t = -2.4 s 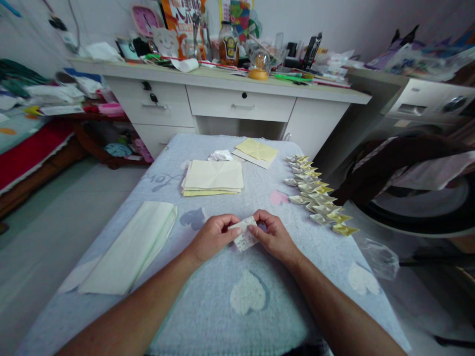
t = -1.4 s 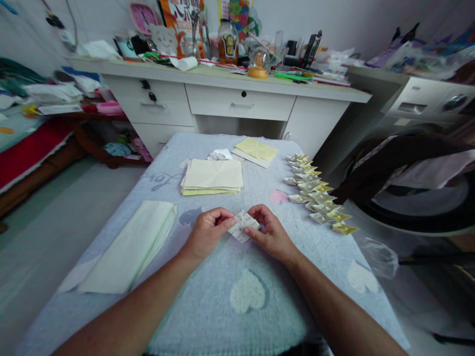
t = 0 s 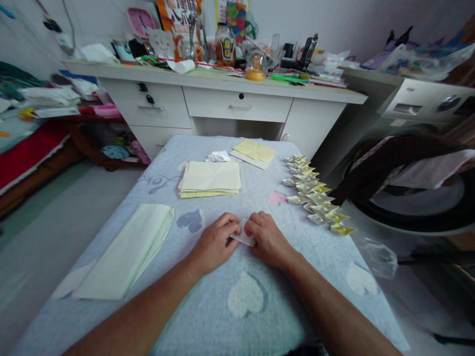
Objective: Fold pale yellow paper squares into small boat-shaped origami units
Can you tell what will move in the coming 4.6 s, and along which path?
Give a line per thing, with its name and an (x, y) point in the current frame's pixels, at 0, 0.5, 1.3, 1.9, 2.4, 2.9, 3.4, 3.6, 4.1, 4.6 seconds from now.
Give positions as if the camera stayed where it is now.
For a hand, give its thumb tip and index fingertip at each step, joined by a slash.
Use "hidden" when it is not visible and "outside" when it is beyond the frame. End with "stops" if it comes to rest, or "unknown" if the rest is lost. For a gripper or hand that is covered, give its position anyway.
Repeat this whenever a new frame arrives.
small folded pale paper piece: (243, 236) (244, 236) (245, 230) stops
right hand: (256, 239)/(248, 237) (254, 244)/(249, 240) (258, 238)/(256, 239) (253, 229)/(257, 233) (253, 227)/(258, 231) (252, 228)/(259, 232) (244, 231)/(255, 225) (247, 232)/(254, 225) (246, 230)/(249, 230) (246, 230)/(250, 231)

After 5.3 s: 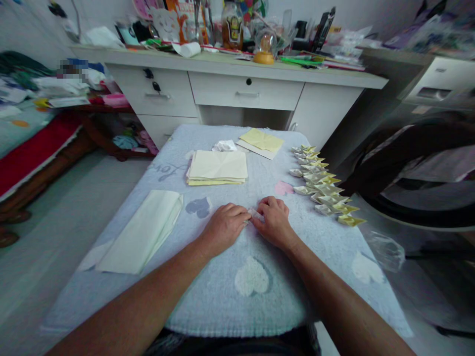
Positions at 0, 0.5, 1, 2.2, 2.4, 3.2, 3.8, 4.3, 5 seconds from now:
left hand: (246, 224)/(252, 220) (248, 222)/(249, 223) (247, 222)/(257, 216) (246, 221)/(256, 212) (245, 221)/(251, 204) (235, 222)/(247, 209) (245, 229)/(251, 215) (244, 223)/(252, 211) (248, 217)/(247, 202)
right hand: (251, 218)/(257, 217) (263, 217)/(266, 220) (262, 218)/(264, 210) (254, 217)/(265, 188) (251, 219)/(263, 188) (268, 219)/(268, 190) (255, 226)/(254, 209) (254, 222)/(252, 209) (251, 213)/(262, 201)

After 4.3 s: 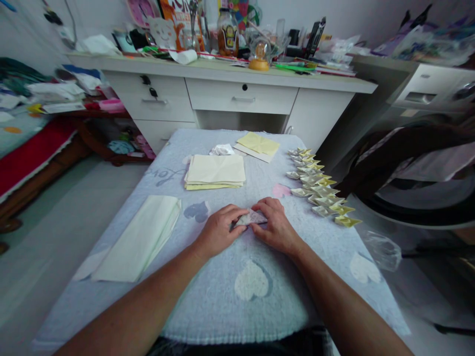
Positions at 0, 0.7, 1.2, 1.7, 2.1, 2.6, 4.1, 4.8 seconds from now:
small folded pale paper piece: (252, 219) (252, 209) (252, 212) (249, 214) (244, 210) (245, 214) (242, 229) (250, 224)
left hand: (243, 226)/(251, 214) (247, 220)/(245, 205) (249, 222)/(247, 208) (246, 219)/(247, 206) (242, 213)/(242, 200) (250, 224)/(245, 213) (244, 215)/(243, 220) (243, 226)/(250, 223)
right hand: (253, 225)/(251, 212) (250, 217)/(261, 204) (249, 218)/(255, 213) (258, 218)/(252, 207) (258, 224)/(241, 214) (250, 218)/(254, 224) (247, 228)/(250, 229) (258, 221)/(255, 218)

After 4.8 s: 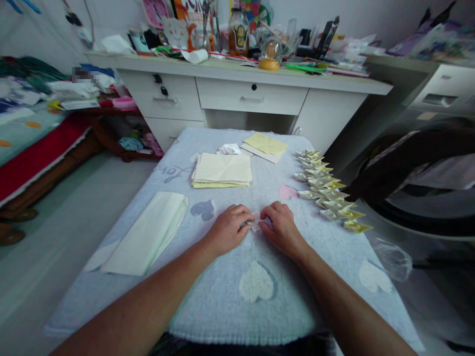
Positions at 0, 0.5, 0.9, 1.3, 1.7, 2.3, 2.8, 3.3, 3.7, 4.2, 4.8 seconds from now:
left hand: (248, 227)/(255, 223) (252, 224)/(254, 226) (249, 221)/(251, 223) (249, 219)/(250, 222) (250, 217)/(249, 220) (249, 217)/(247, 219) (247, 216)/(244, 219) (248, 216)/(258, 213) (249, 217)/(257, 215) (249, 218)/(257, 215) (251, 222)/(251, 221)

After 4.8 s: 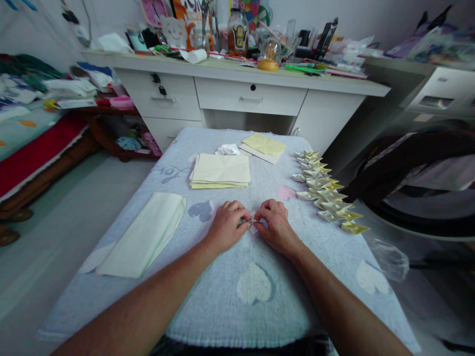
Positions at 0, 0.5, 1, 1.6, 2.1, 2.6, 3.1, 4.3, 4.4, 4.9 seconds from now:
right hand: (257, 223)/(255, 221) (255, 221)/(253, 221) (257, 218)/(256, 222) (257, 217)/(262, 221) (257, 217)/(263, 222) (257, 217)/(261, 215) (255, 218)/(257, 220) (257, 220)/(260, 228) (257, 219)/(262, 229) (251, 224)/(257, 229)

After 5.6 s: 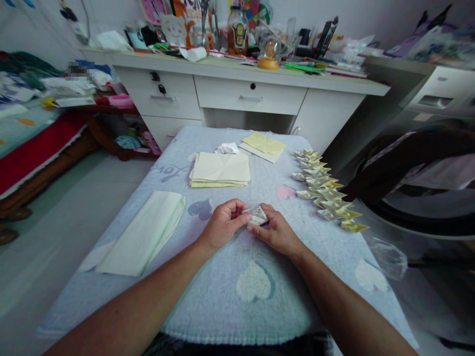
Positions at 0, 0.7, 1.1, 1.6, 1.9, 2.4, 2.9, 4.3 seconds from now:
left hand: (251, 216)/(247, 215) (252, 216)/(246, 218) (250, 216)/(248, 219) (251, 217)/(249, 218) (246, 221)/(250, 218) (243, 222)/(251, 222) (248, 225)/(251, 226) (249, 222)/(246, 224)
right hand: (247, 226)/(252, 226) (251, 226)/(253, 227) (249, 228)/(252, 229) (254, 223)/(254, 224) (262, 224)/(258, 222) (263, 223)/(255, 221) (261, 226)/(256, 224) (254, 223)/(255, 223)

